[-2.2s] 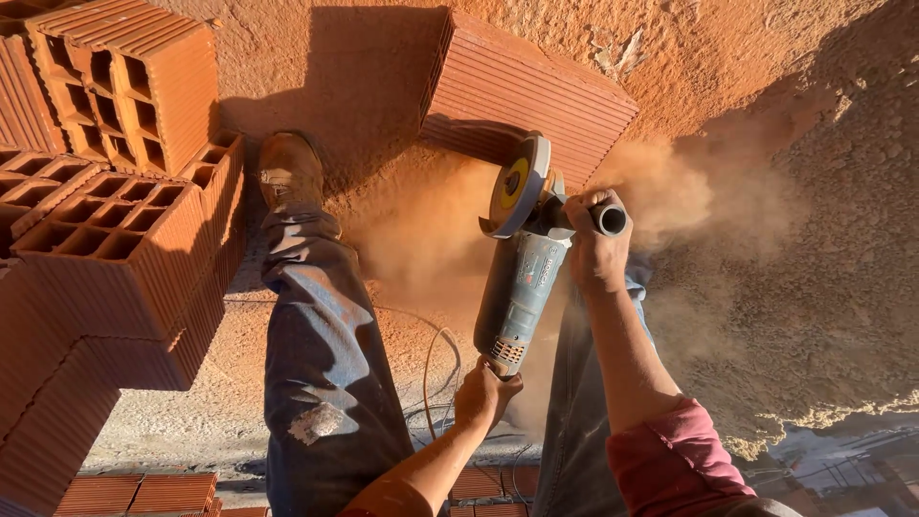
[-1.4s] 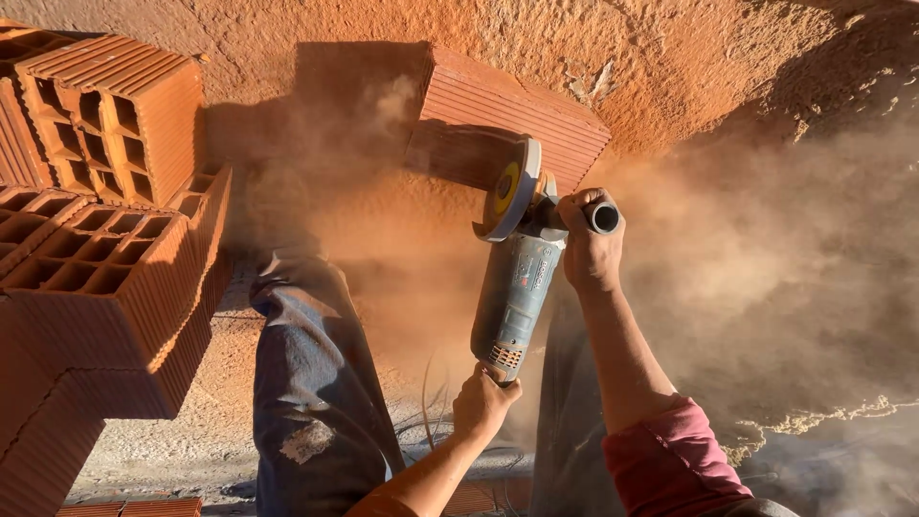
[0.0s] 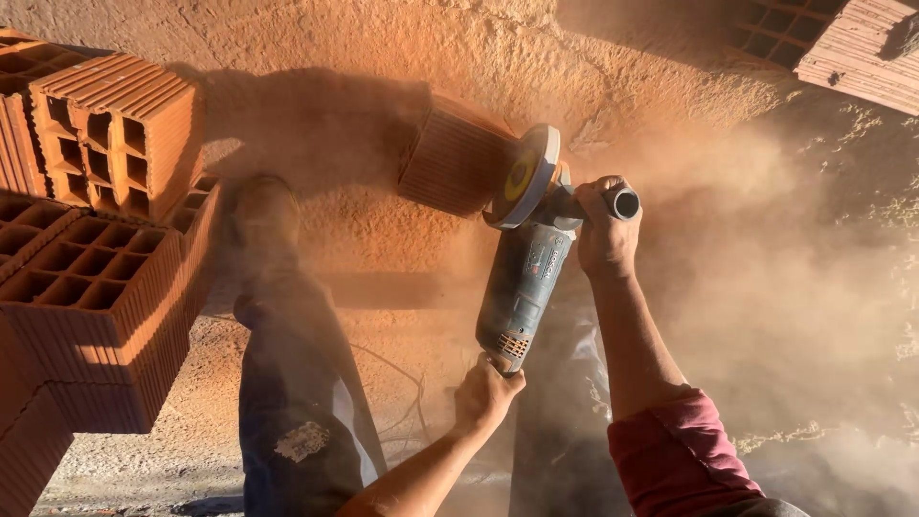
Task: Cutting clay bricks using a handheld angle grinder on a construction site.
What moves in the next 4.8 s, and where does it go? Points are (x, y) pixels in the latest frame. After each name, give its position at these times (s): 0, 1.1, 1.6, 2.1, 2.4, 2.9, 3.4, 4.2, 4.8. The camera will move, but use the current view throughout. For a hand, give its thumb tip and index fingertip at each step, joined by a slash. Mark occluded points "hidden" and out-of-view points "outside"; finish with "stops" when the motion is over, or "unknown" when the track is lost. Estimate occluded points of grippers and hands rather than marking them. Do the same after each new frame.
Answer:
blue angle grinder with yellow disc: (534, 254) (498, 327) (630, 331) (719, 339) (724, 335) (707, 319) (699, 325) (570, 318) (553, 306)
ribbed hollow clay brick: (481, 162) (481, 162) (481, 162) (486, 173) (473, 171) (487, 225) (515, 177) (524, 168) (524, 168)
left hand: (521, 372)/(498, 365) (517, 434)/(494, 416) (550, 420)/(519, 396) (539, 235)/(540, 201) (494, 169)/(505, 150) (497, 254)/(535, 205) (515, 216)/(551, 164) (556, 414)/(530, 383) (556, 410)/(530, 389)
right hand: (583, 197)/(585, 196) (525, 287)/(524, 286) (707, 326)/(718, 330) (771, 348)/(785, 362) (774, 345)/(789, 359) (755, 324)/(773, 336) (747, 330)/(766, 339) (624, 306)/(646, 306) (595, 276)/(611, 277)

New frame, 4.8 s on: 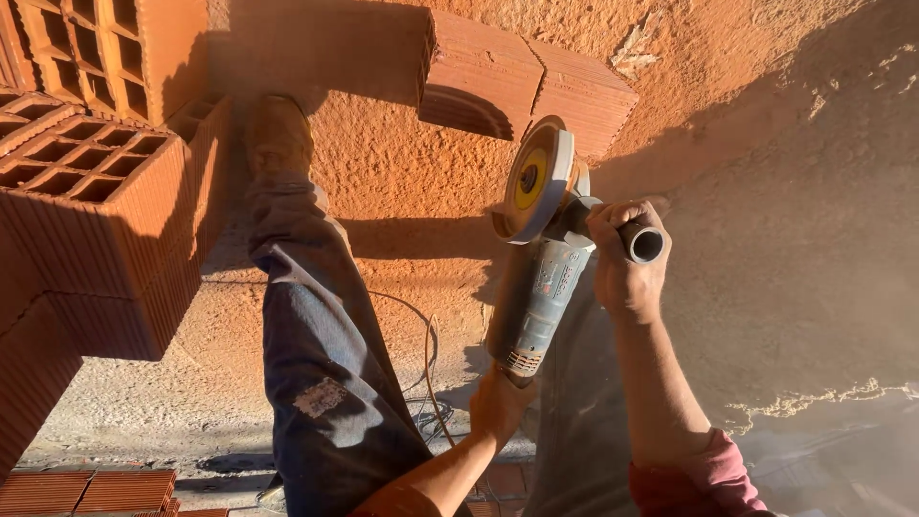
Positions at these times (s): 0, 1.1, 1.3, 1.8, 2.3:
blue angle grinder with yellow disc: (547, 261) (549, 246) (553, 242) (553, 233) (565, 232)
left hand: (541, 376)/(517, 351) (543, 369)/(520, 355) (546, 365)/(522, 352) (545, 359)/(522, 348) (550, 357)/(525, 342)
right hand: (595, 228)/(615, 229) (592, 196)/(605, 199) (598, 192)/(611, 192) (595, 184)/(606, 186) (613, 188)/(629, 192)

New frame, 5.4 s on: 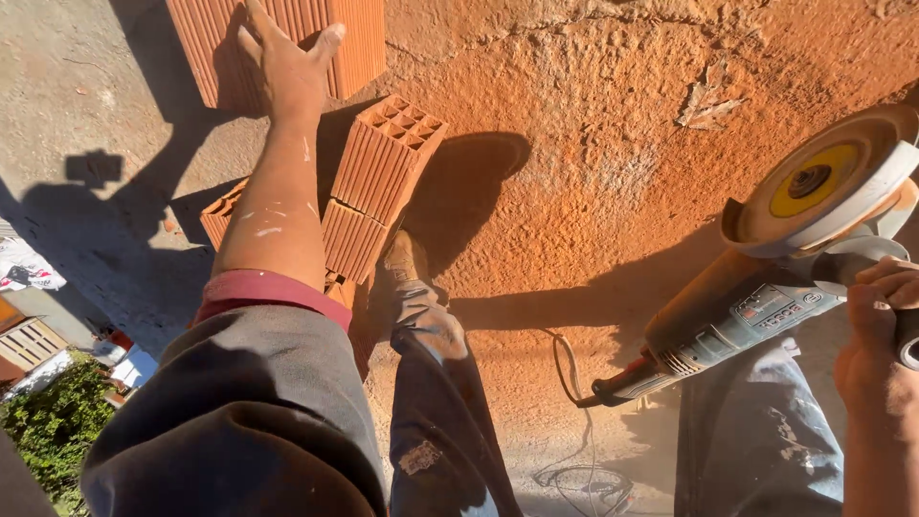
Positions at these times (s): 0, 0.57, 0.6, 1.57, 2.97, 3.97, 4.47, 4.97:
blue angle grinder with yellow disc: (768, 287) (796, 280) (795, 281) hidden (749, 321) (795, 341) (771, 354) (688, 328)
ribbed hollow clay brick: (294, 36) outside outside (657, 184) (657, 184) (585, 159) (581, 143) (586, 131)
left hand: (334, 32)/outside outside outside (544, 237)/(516, 171) (472, 157)/(427, 95) (575, 210)/(604, 117) (571, 165)/(600, 87) (623, 426)/(606, 371)

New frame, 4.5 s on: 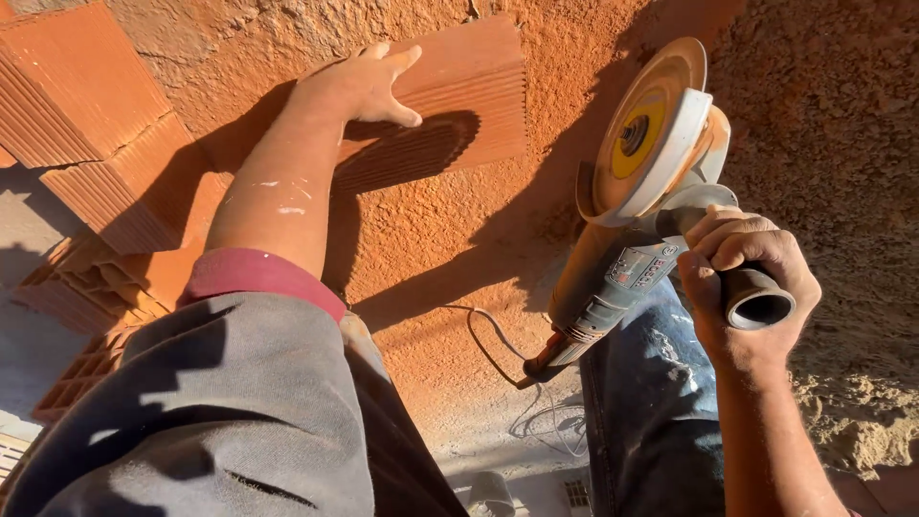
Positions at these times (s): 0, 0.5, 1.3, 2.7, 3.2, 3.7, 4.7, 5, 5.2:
blue angle grinder with yellow disc: (626, 256) (573, 256) (475, 274) (471, 261) (477, 256) (483, 248) (473, 231) stops
left hand: (412, 133)/(412, 44) (561, 372)/(537, 323) (541, 381)/(527, 369) (538, 363)/(526, 357) (539, 363)/(531, 355) (557, 353)/(537, 348) (547, 342)/(526, 339) stops
right hand: (688, 251)/(721, 264) (592, 256)/(618, 269) (447, 225)/(458, 225) (449, 197)/(456, 195) (455, 191)/(464, 191) (455, 192)/(463, 193) (444, 167)/(451, 164) (439, 162)/(447, 163) (437, 160)/(445, 162)

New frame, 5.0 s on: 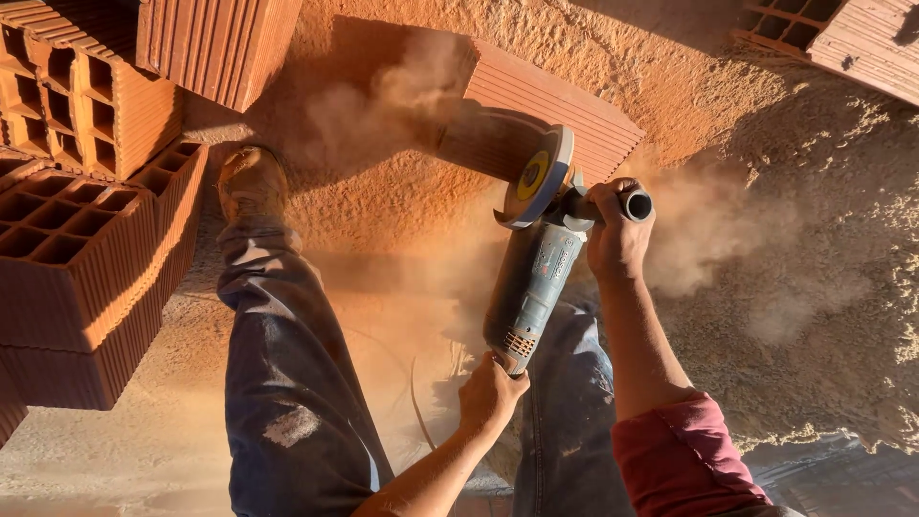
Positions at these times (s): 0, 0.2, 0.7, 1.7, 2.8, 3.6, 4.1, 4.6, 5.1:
blue angle grinder with yellow disc: (544, 251) (544, 248) (553, 246) (554, 239) (582, 347) (741, 367) (734, 347) (691, 330) (529, 309)
ribbed hollow clay brick: (537, 115) (537, 115) (537, 115) (537, 115) (537, 115) (530, 186) (522, 215) (509, 152) (509, 152)
left hand: (524, 371)/(499, 364) (526, 367)/(500, 360) (529, 365)/(503, 355) (532, 361)/(509, 346) (507, 434)/(481, 414) (539, 190)/(555, 164) (525, 256)/(575, 202) (517, 336)/(489, 297) (491, 422)/(464, 398)
right hand: (602, 190)/(605, 194) (603, 187)/(607, 193) (613, 183)/(618, 186) (610, 178)/(617, 184) (650, 348)/(665, 355) (804, 393)/(796, 410) (794, 362)/(809, 377) (738, 346)/(760, 359) (604, 294)/(628, 299)

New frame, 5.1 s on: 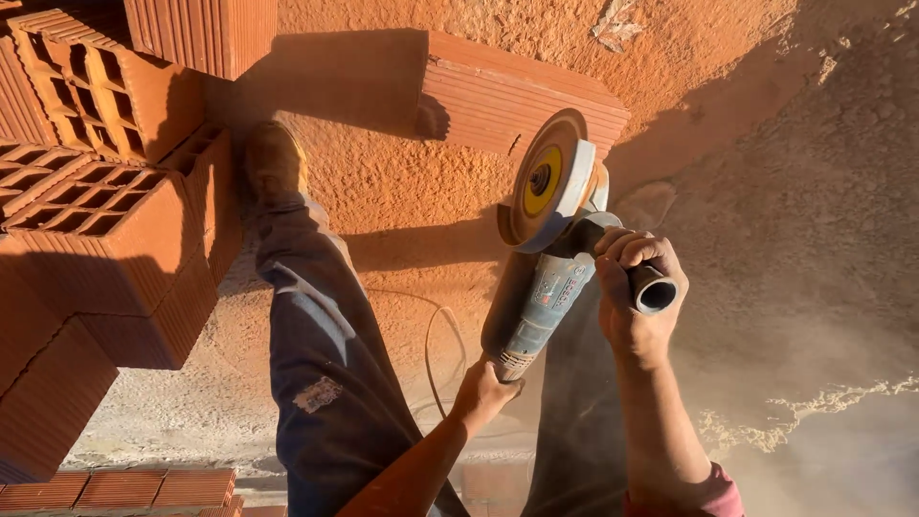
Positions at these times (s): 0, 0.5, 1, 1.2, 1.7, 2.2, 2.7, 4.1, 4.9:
blue angle grinder with yellow disc: (550, 277) (531, 275) (529, 271) (529, 267) (528, 256) (539, 248) (535, 249) (526, 270) (686, 284)
left hand: (526, 389)/(501, 364) (528, 385)/(506, 367) (525, 386)/(506, 369) (524, 382)/(505, 365) (525, 376)/(503, 364) (537, 375)/(510, 359) (532, 374)/(508, 357) (520, 390)/(499, 378) (578, 374)/(551, 347)
right hand: (602, 265)/(629, 269) (574, 230)/(591, 229) (569, 217)/(585, 217) (570, 213)/(586, 215) (573, 202)/(586, 204) (589, 191)/(603, 191) (590, 187)/(603, 186) (567, 210)/(579, 212) (817, 302)/(845, 308)

